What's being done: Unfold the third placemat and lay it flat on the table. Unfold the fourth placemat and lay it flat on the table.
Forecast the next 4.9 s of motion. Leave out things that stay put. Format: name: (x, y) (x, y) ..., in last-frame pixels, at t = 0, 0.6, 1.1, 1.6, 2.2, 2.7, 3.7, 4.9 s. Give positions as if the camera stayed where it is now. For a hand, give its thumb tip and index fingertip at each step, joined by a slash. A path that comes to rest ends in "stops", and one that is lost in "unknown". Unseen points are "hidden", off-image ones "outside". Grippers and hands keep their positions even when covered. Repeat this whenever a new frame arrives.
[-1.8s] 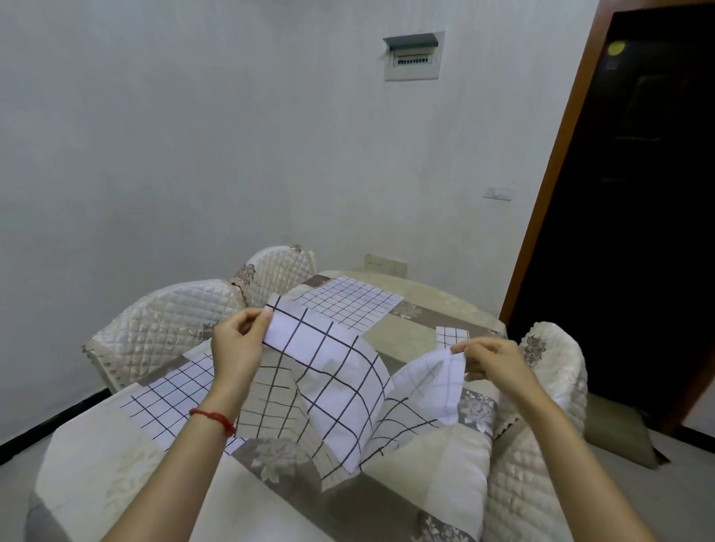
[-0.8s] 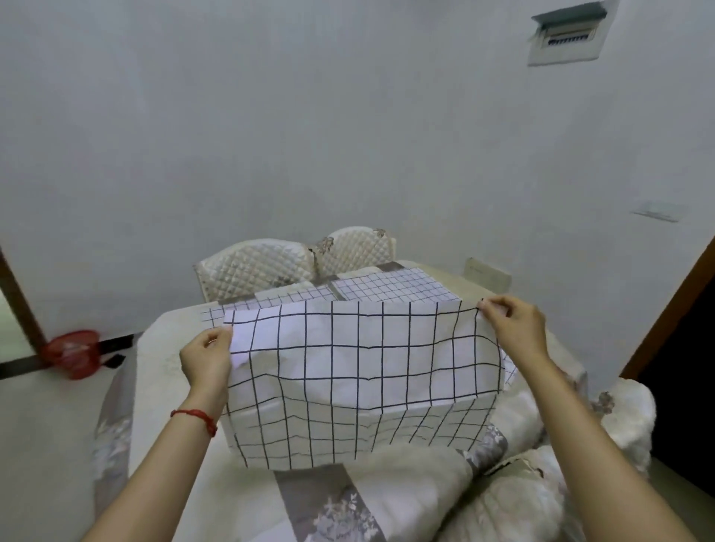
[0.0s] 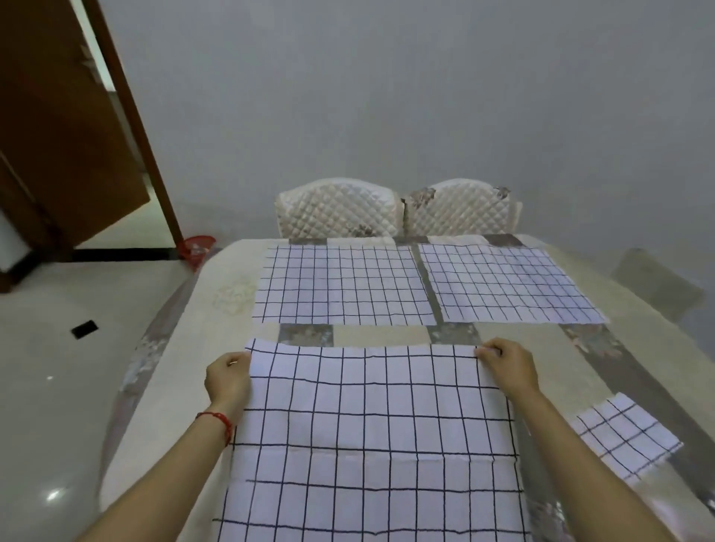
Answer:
white grid-pattern placemat: (371, 453) (368, 425) (363, 443) (353, 433) (362, 417) stops
left hand: (246, 355)/(252, 357) (256, 357)/(258, 361) (254, 374)/(249, 377) (249, 367)/(246, 375) (263, 361)/(242, 352) (307, 380)/(286, 360) (328, 448)/(313, 424) (591, 425)/(576, 412)
right hand: (475, 349)/(476, 354) (450, 349)/(450, 360) (446, 365)/(447, 355) (444, 361)/(440, 360) (428, 353)/(437, 347) (417, 377)/(427, 360) (402, 449)/(409, 426) (672, 431)/(674, 431)

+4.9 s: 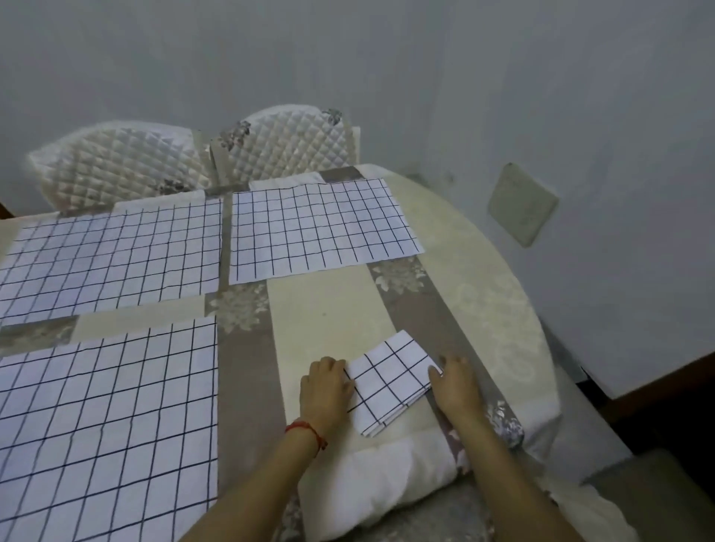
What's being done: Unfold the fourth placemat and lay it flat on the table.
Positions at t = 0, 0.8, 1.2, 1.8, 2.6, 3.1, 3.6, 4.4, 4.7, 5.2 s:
white grid-pattern placemat: (389, 381) (387, 351) (413, 368) (329, 304) (376, 392) (363, 347) (343, 349) (431, 400) (412, 403) (360, 411)
left hand: (347, 377)/(343, 364) (361, 329)/(348, 294) (379, 288)/(378, 285) (218, 187)/(231, 191) (339, 267)/(354, 283) (258, 271)/(265, 270) (327, 197)/(308, 235) (339, 234)/(334, 242) (383, 269)/(392, 240) (367, 257)/(367, 279)
right hand: (432, 364)/(442, 362) (403, 319)/(396, 313) (382, 281)/(386, 282) (434, 276)/(432, 292) (375, 313)/(390, 351) (445, 208)/(445, 248) (439, 274)/(447, 296) (409, 248)/(414, 282) (390, 278)/(401, 312) (379, 277)/(381, 309)

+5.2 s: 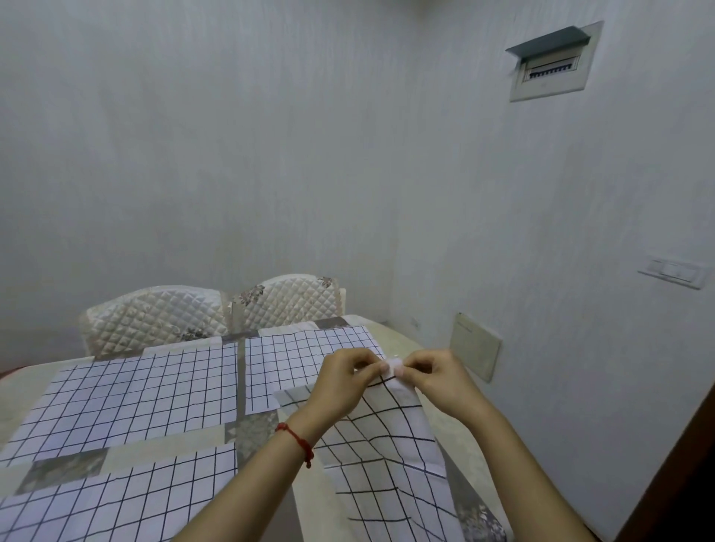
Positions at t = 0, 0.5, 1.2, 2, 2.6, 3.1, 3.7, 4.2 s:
white grid-pattern placemat: (385, 453) (383, 451) (368, 431) (353, 414) (374, 349) (368, 420) (360, 454) (359, 462)
left hand: (386, 359)/(387, 370) (374, 354)/(377, 373) (317, 341)/(321, 344) (267, 347)/(274, 351) (277, 329)/(274, 323) (268, 470)/(280, 462) outside outside
right hand: (392, 368)/(396, 380) (382, 369)/(393, 385) (414, 350)/(416, 363) (436, 329)/(436, 338) (460, 310)/(459, 311) (487, 428)/(474, 414) (478, 464)/(468, 461) (472, 483)/(474, 484)

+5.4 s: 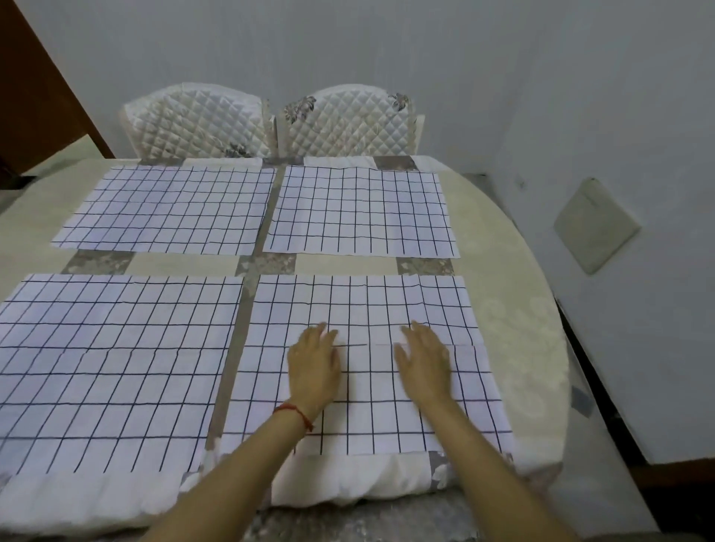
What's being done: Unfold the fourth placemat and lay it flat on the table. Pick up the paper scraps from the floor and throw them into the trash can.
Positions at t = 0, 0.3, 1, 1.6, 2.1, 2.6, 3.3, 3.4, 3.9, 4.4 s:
left hand: (334, 345)/(333, 328) (360, 351)/(341, 322) (353, 350)/(329, 322) (356, 352)/(330, 325) (388, 382)/(390, 363) outside outside outside outside outside
right hand: (397, 339)/(402, 326) (396, 349)/(398, 323) (420, 301)/(430, 282) (442, 354)/(451, 333) (516, 442)/(529, 421) outside unknown

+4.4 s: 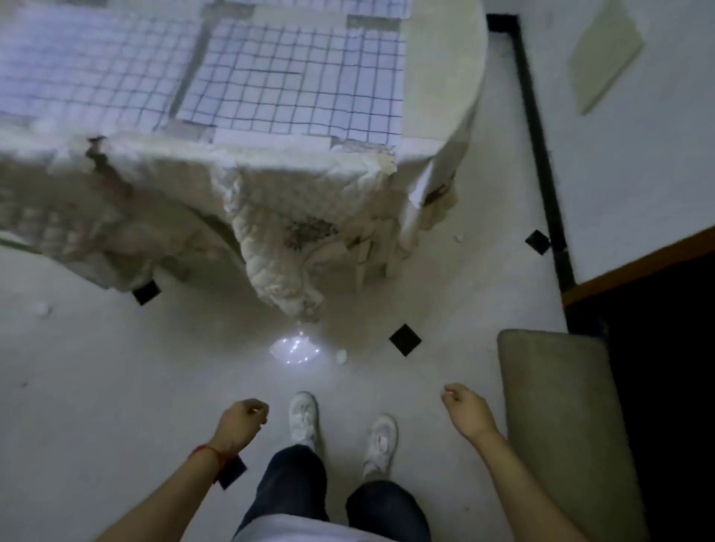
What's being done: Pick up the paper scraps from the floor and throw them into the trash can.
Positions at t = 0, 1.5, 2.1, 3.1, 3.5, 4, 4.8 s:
twisted white paper scrap: (341, 356) (337, 364) (300, 397) (135, 402) (25, 370) outside outside
left hand: (263, 413)/(270, 417) (285, 426)/(288, 425) (268, 432)/(271, 430) outside outside outside outside
right hand: (445, 392)/(445, 386) (334, 367)/(335, 359) (300, 392)/(298, 393) (135, 402)/(130, 400) (22, 372)/(21, 372) outside outside

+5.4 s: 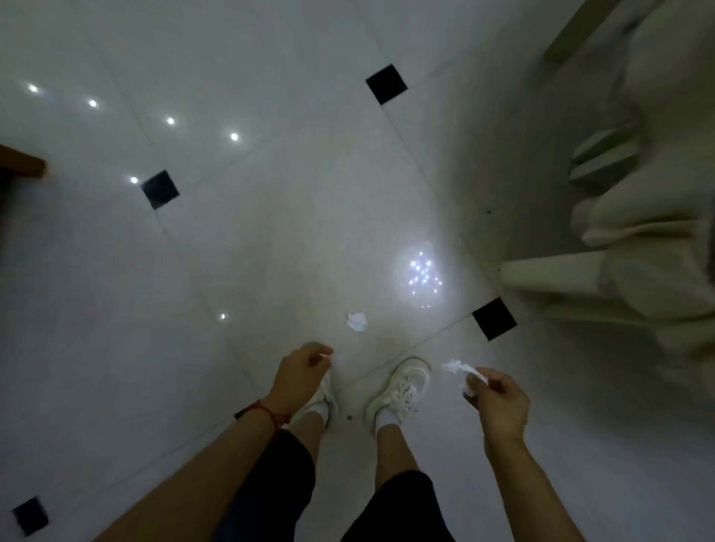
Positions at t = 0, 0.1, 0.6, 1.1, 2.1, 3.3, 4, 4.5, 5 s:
twisted white paper scrap: (464, 371) (450, 362) (420, 334) (419, 331) (465, 268) outside outside outside outside
crumpled white paper scrap: (356, 322) (356, 322) (363, 321) (356, 317) (132, 213) outside outside outside outside
left hand: (326, 361)/(333, 356) (342, 350)/(344, 344) (367, 333)/(360, 315) (350, 322)/(349, 321) (120, 226)/(117, 223) outside outside outside outside
right hand: (468, 377)/(469, 371) (454, 366)/(456, 361) (423, 338)/(424, 333) (423, 333)/(424, 329) (470, 277)/(484, 269) outside outside outside outside

